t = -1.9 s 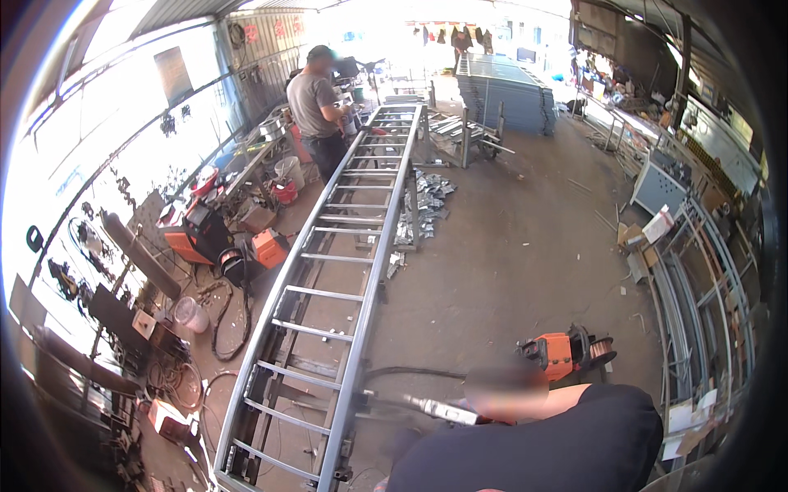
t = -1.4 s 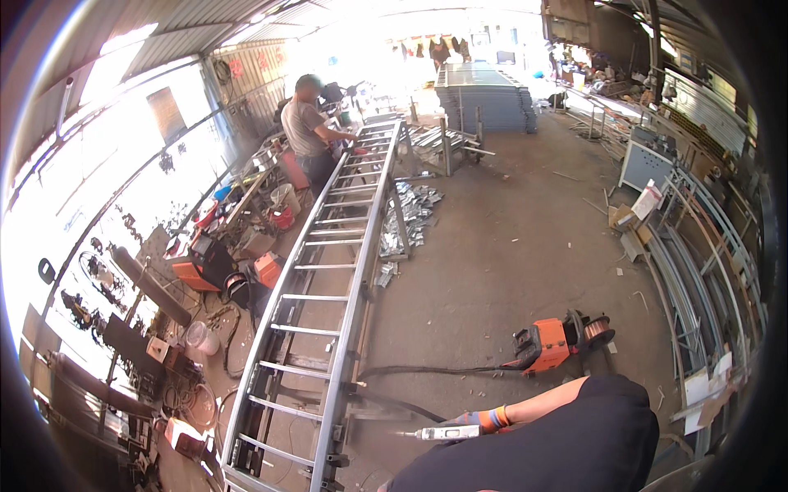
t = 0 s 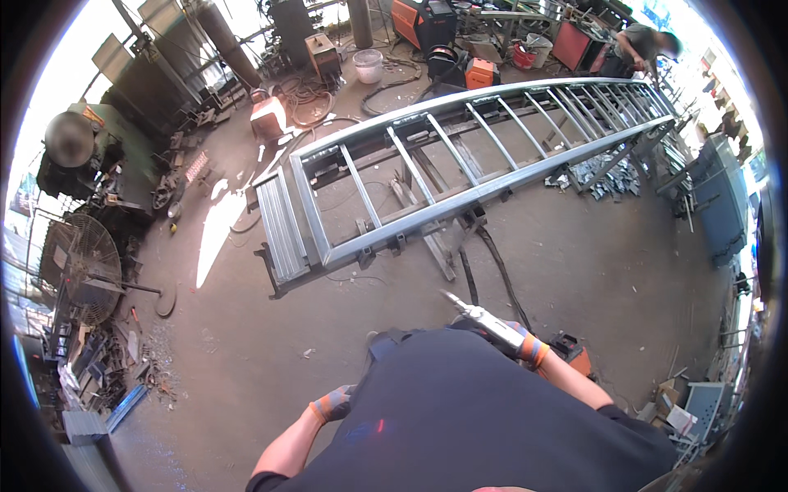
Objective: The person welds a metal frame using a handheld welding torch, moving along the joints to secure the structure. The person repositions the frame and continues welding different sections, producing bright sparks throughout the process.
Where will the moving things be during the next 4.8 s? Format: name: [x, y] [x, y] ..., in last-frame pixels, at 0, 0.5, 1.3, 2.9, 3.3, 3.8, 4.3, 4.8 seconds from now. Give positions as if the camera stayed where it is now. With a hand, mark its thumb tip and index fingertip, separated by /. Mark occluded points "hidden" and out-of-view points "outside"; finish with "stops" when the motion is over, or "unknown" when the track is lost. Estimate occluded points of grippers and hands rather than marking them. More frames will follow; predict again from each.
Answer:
white handheld welding torch: [494, 326] [593, 197] [452, 160] [356, 202] [355, 203] stops
butterfly-shaped metal plate: [320, 154] [320, 154] [327, 163] [344, 196] [343, 198] [343, 197] [340, 195] [338, 192]
left hand: [363, 401]/[372, 394] [331, 202]/[337, 205] [321, 162]/[332, 165] [355, 203]/[360, 206] [358, 207]/[362, 207] [352, 204]/[363, 206] [353, 203]/[362, 207] [351, 201]/[357, 203]
right hand: [486, 339]/[479, 327] [578, 236]/[570, 235] [441, 170]/[447, 179] [350, 219]/[354, 197] [348, 220]/[352, 202] [351, 224]/[354, 208] stops

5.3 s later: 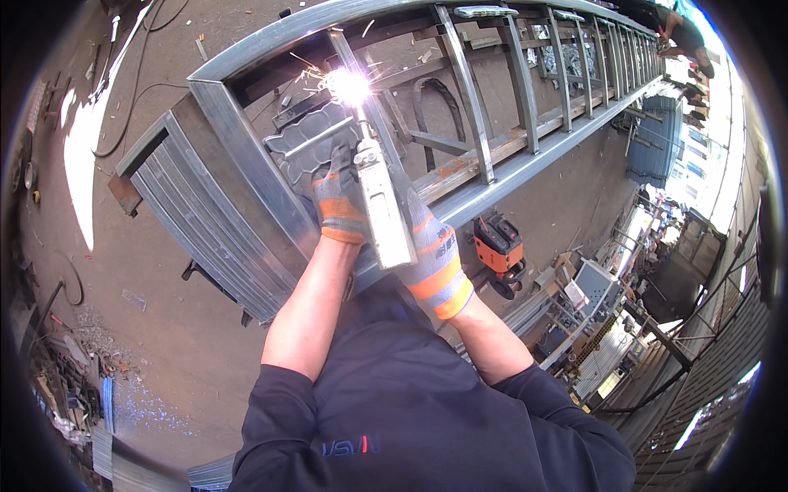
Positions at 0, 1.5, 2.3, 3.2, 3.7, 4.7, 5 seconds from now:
white handheld welding torch: [382, 204] [408, 244] [398, 244] [394, 243] [386, 241] [389, 238] [391, 236]
left hand: [342, 142]/[357, 146] [337, 139]/[345, 133] [336, 139]/[341, 137] [343, 152]/[353, 148] [382, 212]/[380, 184] [361, 175]/[382, 185] [367, 176]/[382, 177]
right hand: [382, 241]/[382, 207] [407, 279]/[410, 239] [398, 278]/[406, 236] [392, 279]/[401, 238] [382, 280]/[395, 234] stops

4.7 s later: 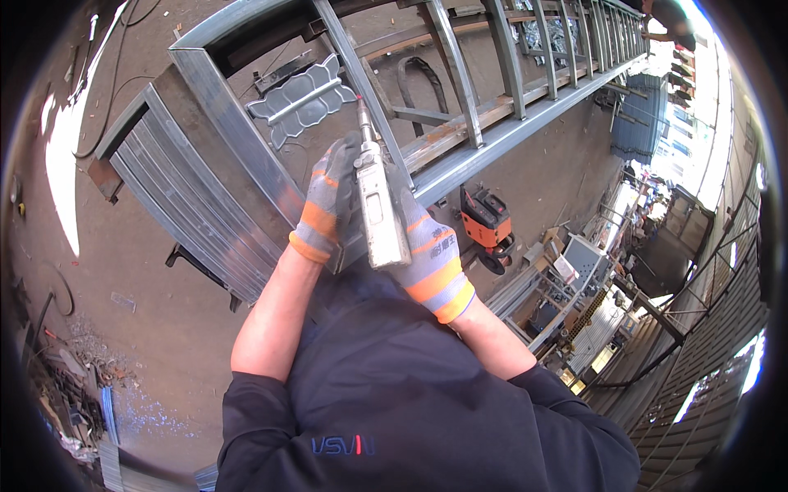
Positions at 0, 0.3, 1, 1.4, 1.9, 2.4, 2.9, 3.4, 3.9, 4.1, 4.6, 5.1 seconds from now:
white handheld welding torch: [379, 203] [381, 200] [389, 197] [386, 202] [384, 202] [383, 202] [414, 235] [357, 174] [349, 175] [346, 180] [342, 189] [343, 191]
left hand: [347, 138]/[370, 150] [354, 140]/[369, 142] [320, 127]/[337, 123] [316, 129]/[334, 125] [315, 129]/[329, 124] [313, 128]/[333, 126] [288, 144]/[315, 123] [274, 155]/[307, 129] [284, 161]/[309, 130] [286, 163]/[311, 135] [279, 172]/[305, 145] [278, 156]/[305, 128]
right hand: [372, 247]/[384, 194] [372, 244]/[380, 198] [379, 232]/[384, 194] [378, 238]/[388, 192] [378, 240]/[388, 190] [381, 238]/[382, 204] [404, 268]/[406, 210] [371, 217]/[350, 150] [362, 226]/[341, 159] [360, 231]/[339, 165] [361, 213]/[336, 145] [361, 224]/[338, 163]

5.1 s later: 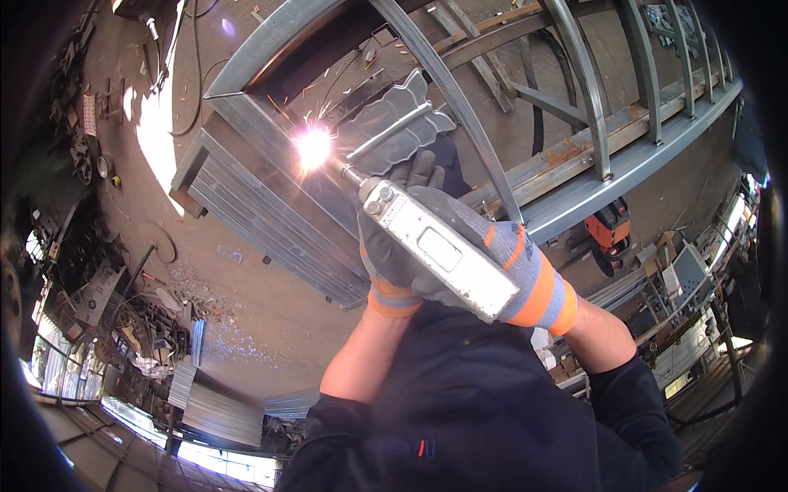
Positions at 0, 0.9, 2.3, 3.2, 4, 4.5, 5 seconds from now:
white handheld welding torch: [433, 245] [472, 265] [477, 257] [476, 262] [476, 265] [624, 255] [702, 222]
left hand: [362, 196]/[397, 153] [358, 195]/[388, 157] [396, 237]/[429, 207] [396, 239]/[431, 207] [399, 244]/[429, 208] [499, 181]/[509, 157] outside
right hand: [447, 288]/[427, 219] [470, 314]/[457, 237] [483, 314]/[465, 228] [480, 316]/[465, 231] [482, 317]/[462, 240] [602, 296]/[618, 233] [694, 250]/[703, 197]

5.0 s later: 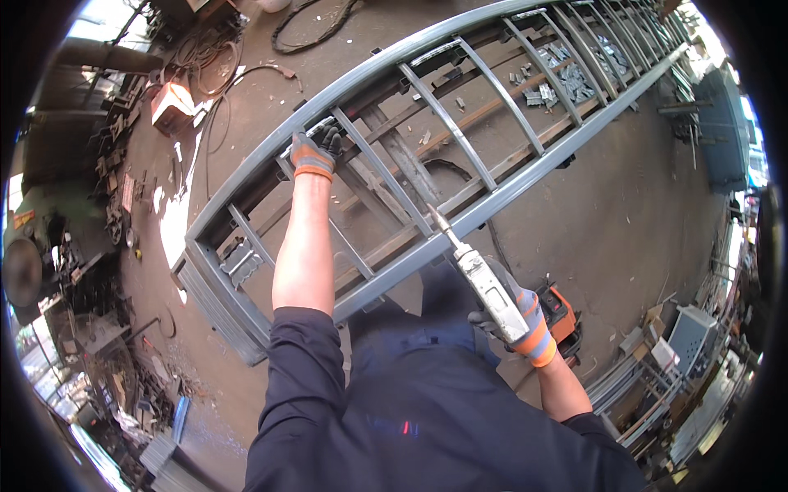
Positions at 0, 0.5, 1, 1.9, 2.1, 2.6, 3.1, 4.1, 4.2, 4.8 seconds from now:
white handheld welding torch: [488, 290] [476, 251] [410, 234] [385, 229] [373, 219] [363, 216] [366, 226] [369, 233] [370, 233] [403, 245]
butterfly-shaped metal plate: [310, 133] [345, 187] stops
left hand: [291, 123]/[317, 123] [356, 193]/[359, 188] [369, 205]/[377, 201] [369, 207]/[375, 202] [373, 209]/[378, 204] [375, 210]/[380, 205] [373, 204]/[378, 199] [374, 199]/[376, 195] [374, 199]/[376, 195] [376, 191]/[376, 188]
right hand: [482, 320]/[485, 266] [470, 279]/[463, 229] [411, 269]/[394, 224] [393, 257]/[377, 217] [377, 241]/[365, 207] [367, 233]/[356, 199] [371, 244]/[359, 212] [375, 251]/[364, 219] [375, 252]/[364, 220] [403, 276]/[391, 232]

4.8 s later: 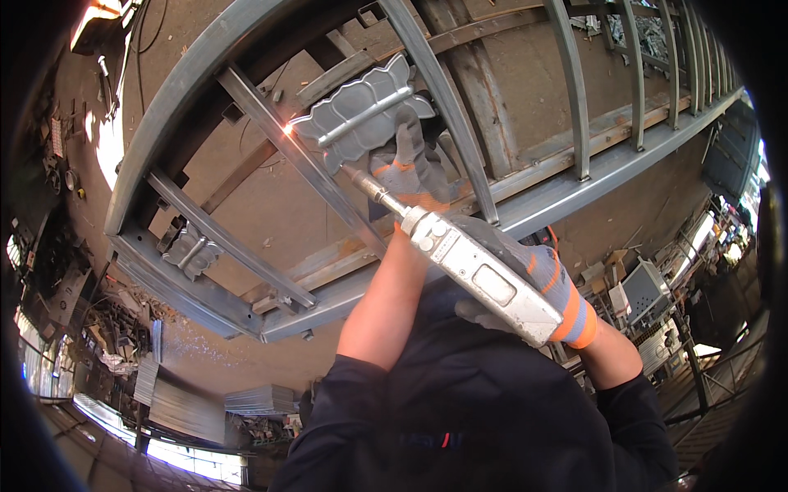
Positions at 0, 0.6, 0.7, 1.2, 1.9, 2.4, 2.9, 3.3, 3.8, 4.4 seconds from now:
white handheld welding torch: [478, 272] [456, 274] [456, 274] [456, 267] [456, 270] [468, 278] [501, 234] [463, 199] [449, 203] [447, 203]
butterfly-shaped metal plate: [363, 117] [360, 112] [361, 113] [360, 112] [359, 112] [358, 108] [367, 99] [389, 100] stops
left hand: [408, 124]/[402, 112] [412, 119]/[398, 110] [413, 121]/[398, 111] [416, 122]/[399, 111] [412, 117]/[390, 106] [406, 117]/[395, 102] [412, 99]/[412, 94] [439, 114]/[451, 116] [429, 116]/[435, 116] [431, 117]/[441, 113]
right hand: [472, 319]/[462, 246] [465, 308]/[445, 242] [466, 307]/[445, 241] [463, 303]/[444, 239] [462, 303]/[441, 241] [472, 308]/[458, 252] [486, 267]/[495, 226] [448, 234]/[449, 214] [439, 240]/[440, 215] [432, 239]/[438, 206]

